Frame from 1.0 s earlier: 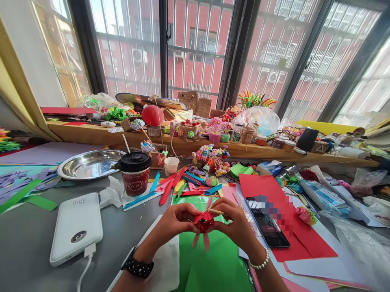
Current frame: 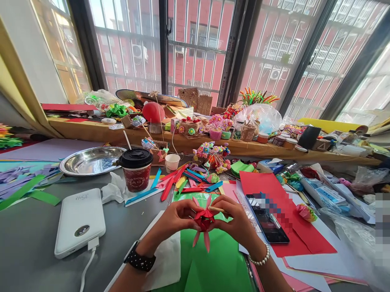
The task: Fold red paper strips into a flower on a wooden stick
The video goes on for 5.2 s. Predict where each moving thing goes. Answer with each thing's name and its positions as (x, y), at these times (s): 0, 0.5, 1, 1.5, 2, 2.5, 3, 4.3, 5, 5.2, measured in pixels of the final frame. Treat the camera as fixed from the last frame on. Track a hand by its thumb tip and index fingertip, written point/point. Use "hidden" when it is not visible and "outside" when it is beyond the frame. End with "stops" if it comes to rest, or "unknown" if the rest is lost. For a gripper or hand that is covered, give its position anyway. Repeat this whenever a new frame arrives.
red and pink paper flower: (204, 220) (205, 210) (205, 214) (204, 212) (202, 220) (200, 219) (203, 213) (201, 202) stops
thin wooden stick: (218, 210) (221, 203) (222, 207) (223, 207) (223, 207) (223, 210) (225, 206) (228, 200) (220, 206) (220, 204)
left hand: (200, 229)/(199, 214) (201, 219)/(203, 195) (200, 221)/(206, 202) (198, 215)/(205, 199) (198, 221)/(201, 204) (193, 219)/(203, 209) (199, 206)/(200, 206) (203, 217)/(202, 188) (204, 216)/(204, 195) (204, 215)/(203, 192)
right hand: (206, 224)/(208, 216) (209, 218)/(210, 204) (210, 220)/(211, 211) (211, 219)/(211, 211) (212, 218)/(209, 209) (209, 217)/(210, 219) (211, 213)/(212, 214) (216, 203)/(218, 206) (213, 208)/(208, 209) (213, 207)/(210, 209)

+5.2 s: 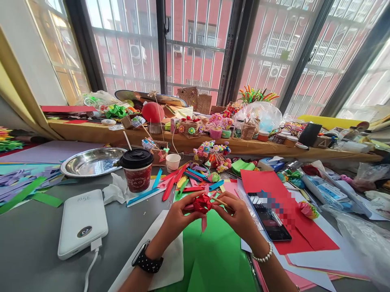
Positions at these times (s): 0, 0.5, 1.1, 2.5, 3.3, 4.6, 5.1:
red and pink paper flower: (202, 204) (202, 197) (207, 211) (206, 205) stops
thin wooden stick: (222, 203) (223, 201) (224, 211) (240, 215) (238, 213) (225, 215) (225, 213)
left hand: (206, 214)/(204, 191) (202, 205)/(195, 185) (203, 213)/(201, 195) (205, 214)/(207, 214) (203, 215)/(210, 213) (191, 191)/(201, 199) (198, 202)/(202, 200)
right hand: (214, 206)/(212, 208) (221, 201)/(216, 201) (217, 214)/(214, 210) (209, 212)/(208, 216) (210, 211)/(209, 216) stops

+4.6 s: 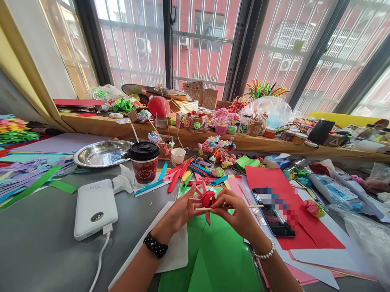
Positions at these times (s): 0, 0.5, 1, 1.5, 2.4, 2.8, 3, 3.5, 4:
left hand: (196, 184)/(206, 192) (203, 195)/(207, 192) (206, 197)/(209, 195) (207, 196)/(211, 194) (209, 198)/(211, 194) (208, 198)/(206, 196) (209, 199)/(208, 196) (210, 200)/(210, 197) (212, 203)/(207, 199)
right hand: (213, 209)/(213, 210) (214, 206)/(215, 208) (215, 204)/(215, 204) (216, 204)/(219, 205) (214, 204)/(219, 203) (214, 202)/(218, 204) (213, 205)/(219, 206) stops

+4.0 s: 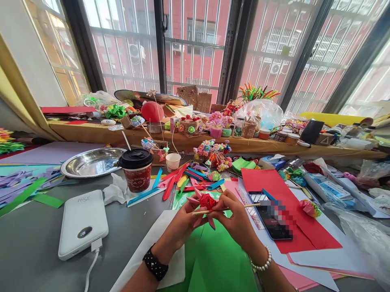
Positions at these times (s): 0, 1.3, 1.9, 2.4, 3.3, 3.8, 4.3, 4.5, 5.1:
thin wooden stick: (227, 208) (232, 210) (234, 213) (230, 214) (231, 216) (232, 214) (228, 218) (228, 219) (237, 211)
left hand: (208, 210)/(203, 205) (203, 213)/(208, 201) (204, 211)/(192, 177) (206, 218)/(208, 198) (209, 218)/(210, 200) (209, 219)/(211, 200) (209, 219)/(209, 202) (209, 219)/(210, 203) (207, 215)/(204, 187)
right hand: (210, 212)/(215, 214) (212, 222)/(210, 200) (213, 217)/(214, 202) (213, 215)/(213, 200) (214, 215)/(213, 200) (214, 219)/(215, 203) (212, 215)/(212, 205) (211, 214)/(211, 205) (217, 216)/(218, 195)

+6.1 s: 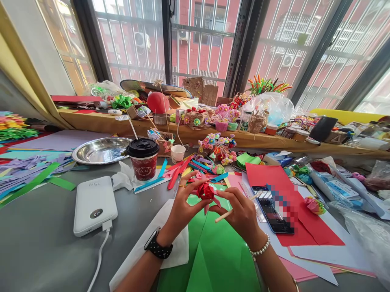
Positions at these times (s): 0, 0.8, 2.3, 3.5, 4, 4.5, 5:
red and pink paper flower: (205, 192) (214, 179) (211, 182) (209, 200) stops
thin wooden stick: (233, 211) (238, 200) (238, 200) (233, 208) stops
left hand: (209, 199)/(208, 181) (199, 190)/(195, 170) (196, 182)/(196, 186) (206, 201)/(212, 198) stops
right hand: (212, 209)/(217, 194) (226, 190)/(222, 188) (224, 193)/(221, 188) (217, 199)/(216, 203) (216, 200)/(215, 201) (216, 200)/(214, 201) (213, 202)/(213, 200)

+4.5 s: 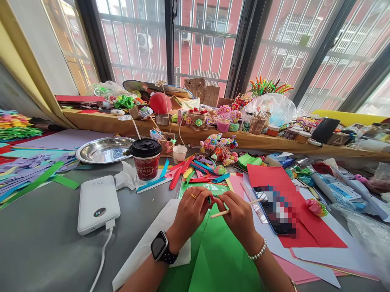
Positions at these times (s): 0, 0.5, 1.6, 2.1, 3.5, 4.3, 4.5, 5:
red and pink paper flower: (210, 200) (210, 199) (211, 227) (216, 225) stops
left hand: (209, 200)/(212, 196) (209, 199)/(212, 198) (217, 211)/(214, 211) (216, 209)/(215, 208) (216, 210)/(214, 209) (216, 208)/(214, 209) stops
right hand: (218, 200)/(216, 201) (216, 202)/(215, 200) (216, 212)/(222, 212) (216, 212)/(220, 210) (213, 213)/(219, 208) (217, 213)/(220, 210) stops

